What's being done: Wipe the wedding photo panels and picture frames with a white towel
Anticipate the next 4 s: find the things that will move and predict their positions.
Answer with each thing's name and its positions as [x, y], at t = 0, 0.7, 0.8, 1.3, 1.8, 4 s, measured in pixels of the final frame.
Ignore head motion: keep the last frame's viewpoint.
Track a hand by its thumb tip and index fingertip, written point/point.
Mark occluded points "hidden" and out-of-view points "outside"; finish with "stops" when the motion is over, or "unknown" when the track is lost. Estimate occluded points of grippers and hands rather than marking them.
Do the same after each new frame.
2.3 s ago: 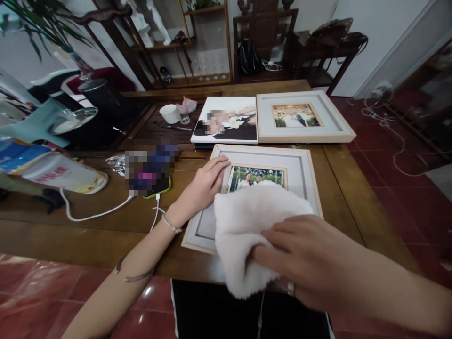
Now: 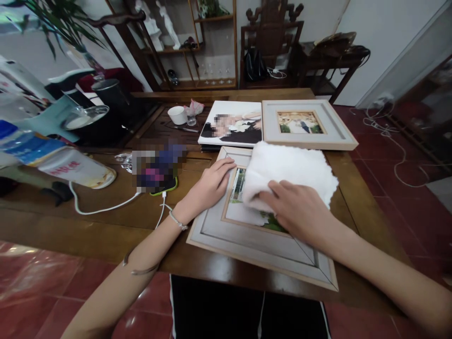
white towel: [291, 175] [299, 163] [286, 182] [371, 259] outside [349, 253]
picture frame with green garden wedding photo: [258, 202] [258, 202] [258, 202] [259, 206] [274, 213] hidden
left hand: [228, 175]/[239, 166] [227, 175]/[239, 166] [226, 173]/[238, 165] [223, 171]/[224, 152] [227, 200]/[224, 198] unknown
right hand: [282, 204]/[265, 202] [290, 183]/[276, 182] [283, 213]/[262, 208] [427, 301]/[422, 266] outside [356, 295]/[336, 284]

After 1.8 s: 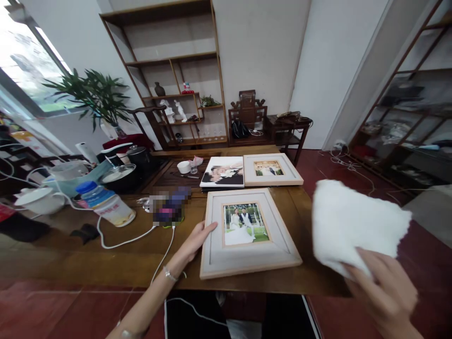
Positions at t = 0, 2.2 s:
white towel: [355, 228] [296, 250]
right hand: [346, 262]/[347, 267] [301, 275]/[293, 275]

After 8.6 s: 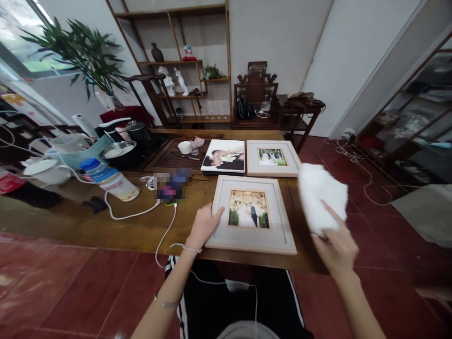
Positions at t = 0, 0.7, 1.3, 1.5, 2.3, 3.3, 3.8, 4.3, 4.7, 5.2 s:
white towel: [321, 239] [276, 206] [276, 195] [283, 224] [281, 232] [277, 244] [277, 184] [268, 235] [268, 180] [269, 245]
left hand: [223, 208]/[220, 208] [219, 216]/[230, 199] stops

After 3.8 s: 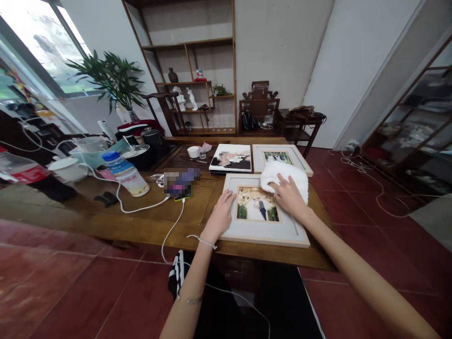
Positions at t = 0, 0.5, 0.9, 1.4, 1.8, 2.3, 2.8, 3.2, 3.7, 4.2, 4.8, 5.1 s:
white towel: [285, 181] [278, 228] [275, 177] [279, 239] [280, 178] [270, 233] [278, 184] [281, 239] [276, 183] [273, 238] [274, 193] [272, 236]
right hand: [280, 194]/[268, 186] [282, 252]/[258, 241] [281, 195]/[261, 189] [294, 267]/[257, 254] [284, 196]/[264, 188] [296, 260]/[256, 243] [284, 199]/[263, 193] [294, 270]/[258, 253] [277, 199]/[258, 191] [294, 267]/[251, 251] [278, 206]/[257, 199] [285, 263]/[250, 248]

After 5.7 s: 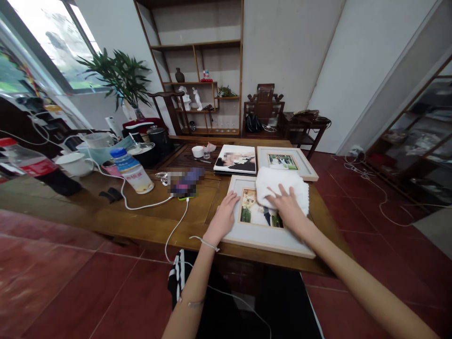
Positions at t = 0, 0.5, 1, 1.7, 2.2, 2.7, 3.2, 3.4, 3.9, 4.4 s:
white towel: [282, 189] [272, 217] [275, 203] [276, 183] [267, 235] [260, 188] [288, 222] [295, 173] [252, 182] [299, 184]
left hand: [229, 210]/[242, 198] [230, 210]/[241, 198] [229, 210]/[241, 198] [230, 209]/[241, 197] [230, 209]/[240, 196] [238, 203]/[241, 191] [236, 205]/[241, 195] [231, 208]/[241, 196] [230, 209]/[246, 205] [229, 211]/[245, 205]
right hand: [285, 206]/[266, 196] [286, 239]/[256, 226] [279, 223]/[257, 214] [276, 200]/[260, 189] [284, 263]/[250, 249] [262, 205]/[244, 198] [299, 244]/[270, 235] [308, 198]/[290, 182] [263, 199]/[244, 192] [308, 197]/[291, 187]

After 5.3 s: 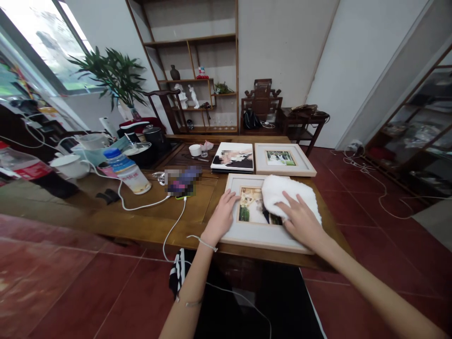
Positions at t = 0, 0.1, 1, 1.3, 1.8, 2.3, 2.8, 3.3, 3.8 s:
white towel: [290, 199] [287, 182] [289, 187] [285, 195] [287, 209] [283, 194] [282, 197] [274, 210] [271, 182]
right hand: [290, 217]/[274, 205] [287, 201]/[274, 190] [289, 206]/[275, 194] [282, 212]/[267, 205] [287, 228]/[269, 217] [279, 209]/[264, 201] [280, 215]/[264, 205] [270, 224]/[255, 223] [270, 198]/[253, 193]

